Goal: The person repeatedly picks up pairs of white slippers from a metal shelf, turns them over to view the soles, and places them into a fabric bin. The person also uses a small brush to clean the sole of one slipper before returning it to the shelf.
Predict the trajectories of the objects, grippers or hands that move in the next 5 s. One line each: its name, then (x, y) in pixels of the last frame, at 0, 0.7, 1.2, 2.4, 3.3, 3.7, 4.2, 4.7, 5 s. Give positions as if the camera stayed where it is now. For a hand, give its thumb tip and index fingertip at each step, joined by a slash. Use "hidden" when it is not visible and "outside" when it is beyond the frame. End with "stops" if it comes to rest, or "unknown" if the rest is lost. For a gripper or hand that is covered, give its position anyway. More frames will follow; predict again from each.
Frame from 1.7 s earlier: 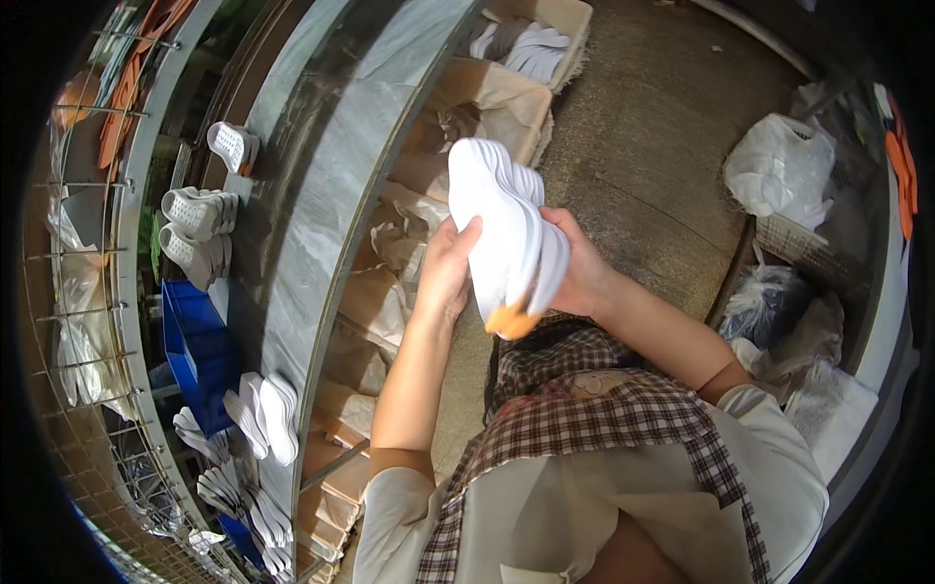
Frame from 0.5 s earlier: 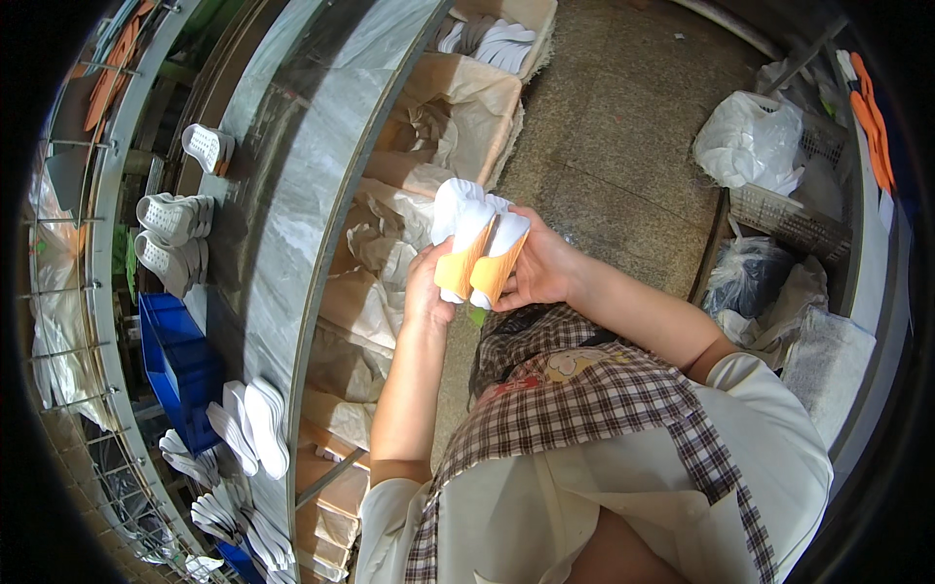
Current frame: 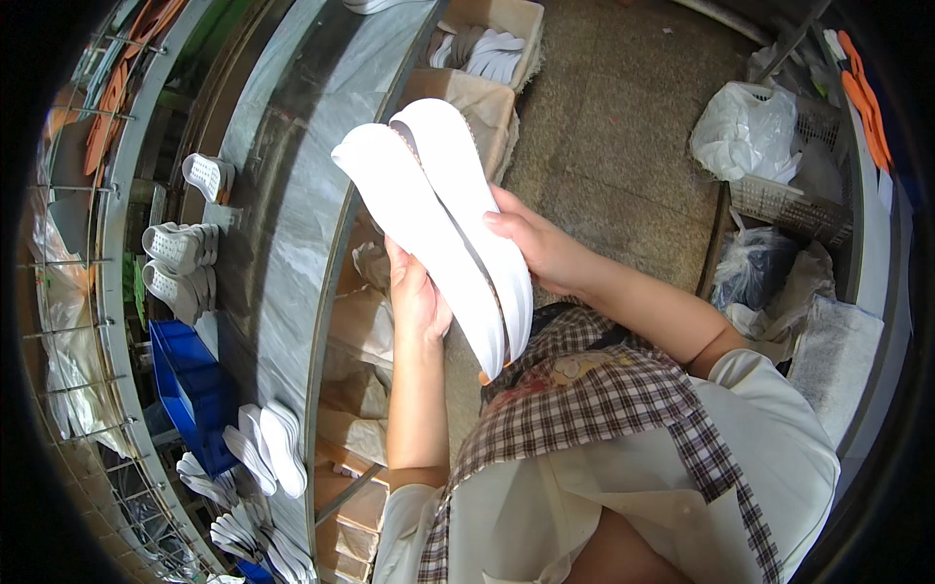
pair of white soles with orange tread: (441, 234) (423, 221) (439, 250) (395, 222) (326, 254) (314, 123) stops
pair of white soles with orange tread: (209, 177) (209, 177) (209, 177) (209, 177) (209, 177) (209, 177) (209, 177) (216, 190) (275, 227)
left hand: (425, 240)/(410, 210) (421, 241)/(385, 209) (391, 227)/(417, 199) (332, 263)/(368, 202) (314, 253)/(342, 203) (301, 129)/(316, 128) (224, 190)/(235, 196) (227, 212)/(235, 207) (317, 333)/(310, 288)
right hand: (483, 216)/(458, 189) (488, 239)/(456, 188) (499, 213)/(462, 184) (562, 154)/(495, 155) (499, 237)/(472, 230) (528, 266)/(517, 262) (503, 258)/(497, 258) (426, 280)/(427, 268) (361, 248)/(365, 209)

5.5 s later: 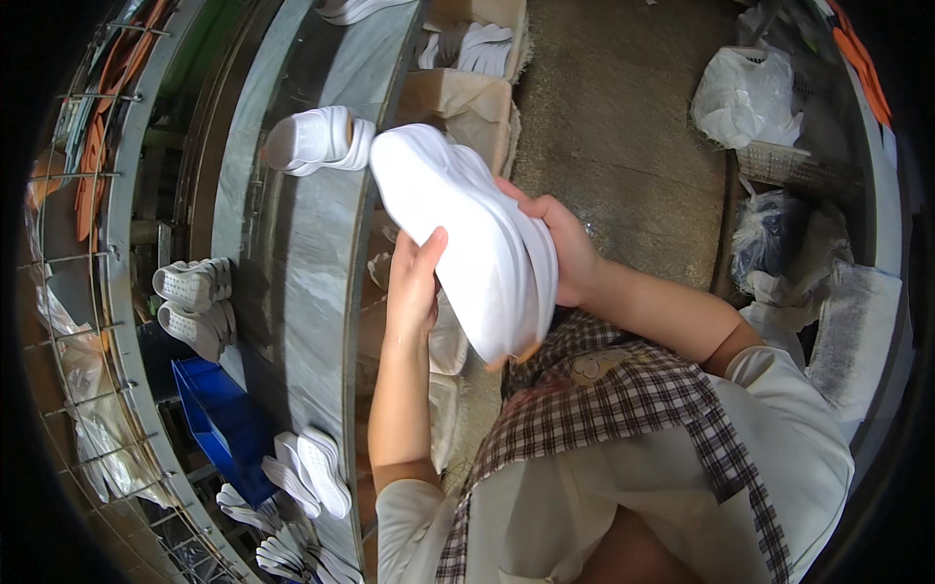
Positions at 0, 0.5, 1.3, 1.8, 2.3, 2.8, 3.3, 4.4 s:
pair of white soles with orange tread: (467, 241) (530, 243) (480, 204) (490, 238) (460, 213) (453, 223) (473, 248) (309, 198)
left hand: (440, 233)/(434, 217) (500, 230)/(513, 232) (479, 233)/(448, 199) (445, 223)/(472, 204) (399, 263)/(433, 218) (390, 274)/(428, 240) (461, 238)/(490, 221) (221, 300)/(236, 300)
right hand: (519, 208)/(478, 190) (565, 192)/(534, 215) (550, 235)/(509, 175) (543, 210)/(517, 189) (600, 174)/(533, 166) (606, 176)/(541, 176) (532, 242)/(497, 217) (482, 299)/(480, 303)

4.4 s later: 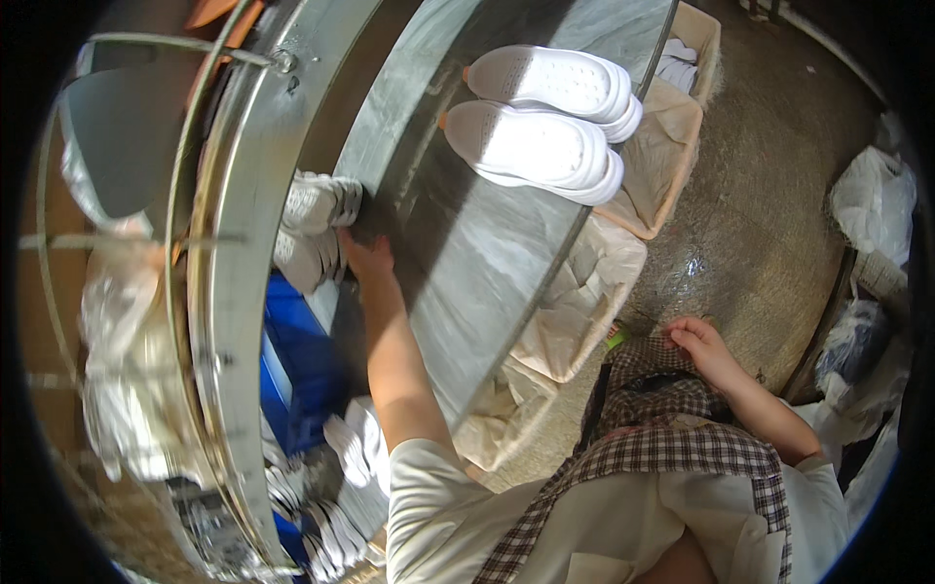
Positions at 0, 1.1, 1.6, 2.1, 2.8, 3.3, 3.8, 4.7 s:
stack of white soles with gray tread: (310, 257) (600, 533) outside outside outside outside outside outside
left hand: (339, 226)/(352, 231) (571, 526)/(548, 479) (559, 485)/(566, 451) (561, 473)/(576, 465) (567, 495)/(577, 460) (547, 502)/(563, 471) (530, 502)/(558, 479) (532, 503)/(551, 476)
right hand: (674, 331)/(666, 333) (621, 440)/(595, 401) (648, 494)/(615, 482) (641, 499)/(613, 487) (644, 526)/(630, 488) (620, 575)/(654, 495) (613, 580)/(652, 500) (618, 566)/(650, 487)

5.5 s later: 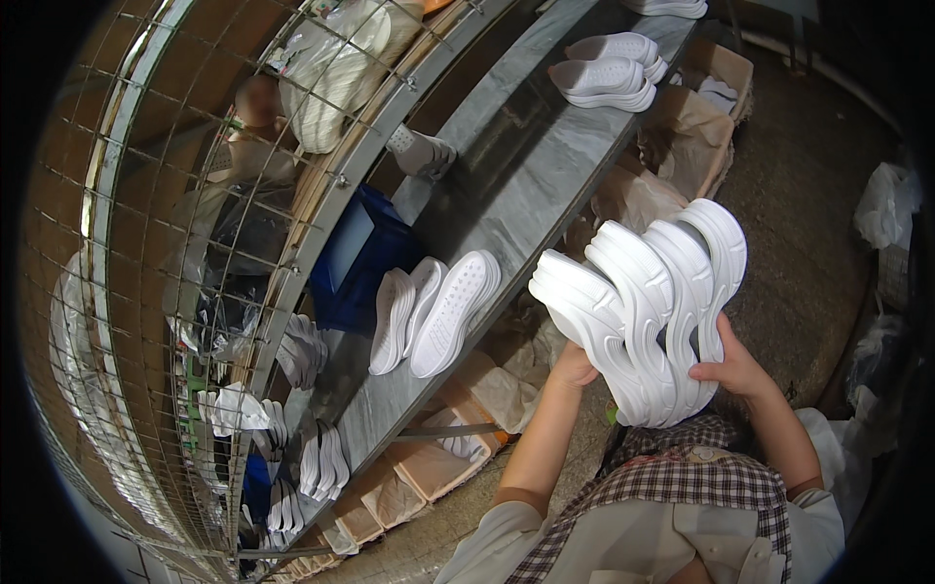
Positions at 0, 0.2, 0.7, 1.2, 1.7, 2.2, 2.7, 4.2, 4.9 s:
stack of white soles with gray tread: (643, 314) (643, 313) (638, 308) (631, 301) (652, 293) (630, 268) (646, 312) (621, 329) (617, 326)
left hand: (606, 342)/(610, 306) (606, 342)/(610, 306) (602, 330)/(608, 305) (589, 316)/(606, 297) (615, 317)/(612, 289) (593, 305)/(601, 280) (595, 318)/(643, 291) (575, 330)/(624, 318) (553, 327)/(596, 294)
right hand: (690, 376)/(702, 300) (690, 374)/(702, 298) (687, 372)/(697, 301) (686, 370)/(691, 299) (689, 354)/(695, 285) (695, 327)/(697, 255) (706, 290)/(699, 242) (714, 351)/(682, 301) (731, 329)/(688, 297)

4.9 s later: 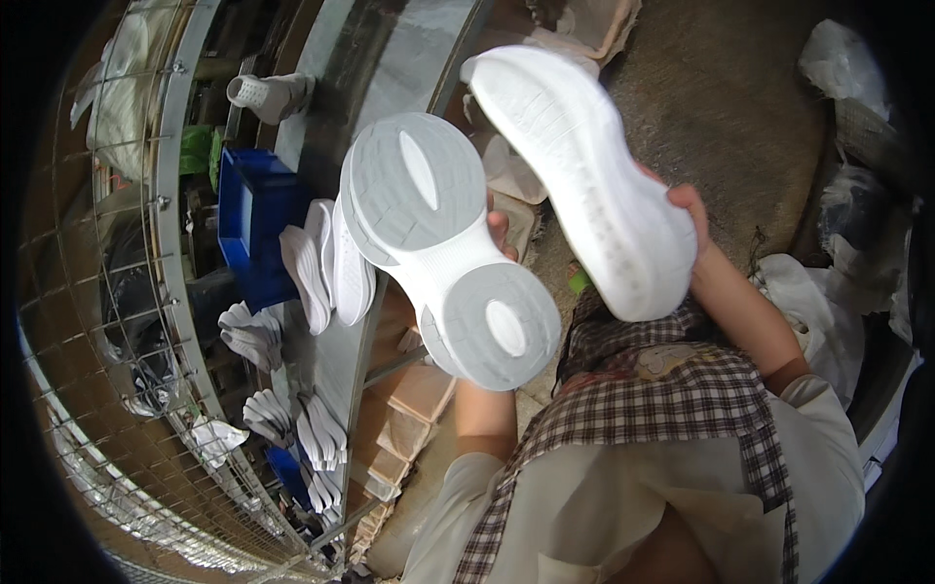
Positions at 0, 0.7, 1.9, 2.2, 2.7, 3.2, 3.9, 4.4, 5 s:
stack of white soles with gray tread: (514, 222) (514, 212) (405, 82) (373, 57) (398, 46) stops
stack of white soles with gray tread: (270, 96) (270, 96) (270, 96) (270, 96) (270, 96) (270, 96) (270, 96) (270, 96) (291, 103)
pair of plain white soles: (352, 270) (352, 270) (352, 270) (352, 270) (352, 270) (376, 248) (311, 270) (288, 274) (288, 274)
left hand: (427, 253)/(471, 195) (446, 223)/(479, 170) (376, 107)/(383, 87) (360, 62)/(369, 55) (413, 164)/(374, 145) (354, 321)/(357, 323) (316, 324)/(311, 327) (287, 173)/(264, 176) (292, 117)/(302, 116)
right hand: (667, 200)/(602, 164) (684, 189)/(617, 178) (503, 84)/(475, 74) (468, 46)/(457, 35) (505, 39)/(488, 41) (573, 156)/(573, 164) (606, 168)/(607, 174) (607, 175)/(606, 181) (639, 194)/(635, 198)

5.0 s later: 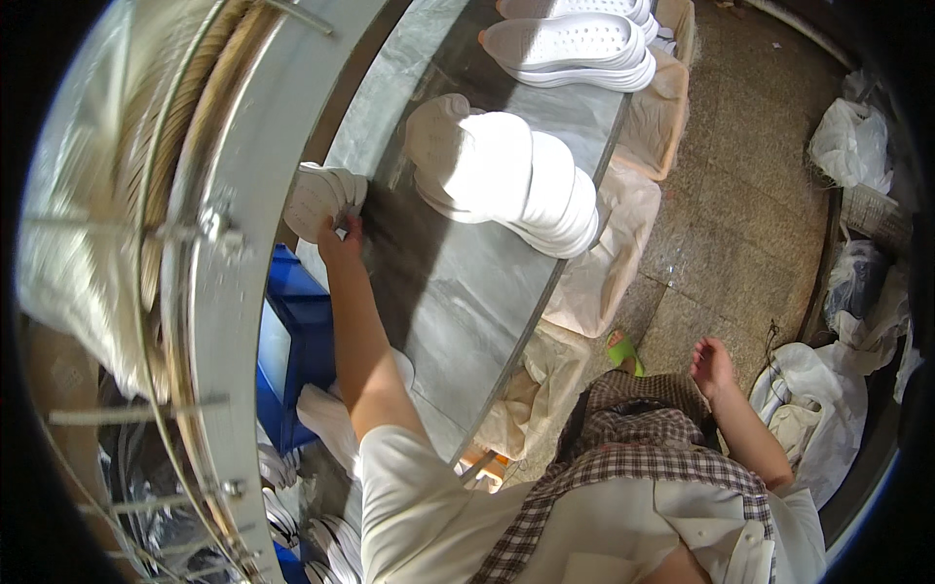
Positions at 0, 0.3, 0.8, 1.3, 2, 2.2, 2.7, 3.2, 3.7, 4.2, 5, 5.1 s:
stack of white soles with gray tread: (326, 200) (405, 319) (598, 501) (592, 514) (598, 511) (603, 518) (600, 521) (592, 524) (580, 511) (587, 519) (585, 566) (581, 561)
left hand: (326, 217)/(335, 216) (415, 386)/(429, 373) (583, 552)/(513, 526) (567, 508)/(578, 486) (576, 503)/(585, 479) (568, 522)/(572, 484) (550, 516)/(558, 488) (549, 516)/(554, 484) (545, 507)/(543, 477) (547, 513)/(551, 484) (539, 563)/(566, 551) (538, 562)/(566, 552)
right hand: (708, 337)/(704, 342) (622, 340)/(611, 336) (648, 461)/(606, 461) (651, 489)/(615, 499) (654, 502)/(619, 503) (654, 534)/(637, 490) (655, 563)/(665, 484) (647, 574)/(667, 489) (645, 564)/(662, 498) (683, 513)/(658, 506) (672, 539)/(633, 509) (676, 526)/(632, 505)

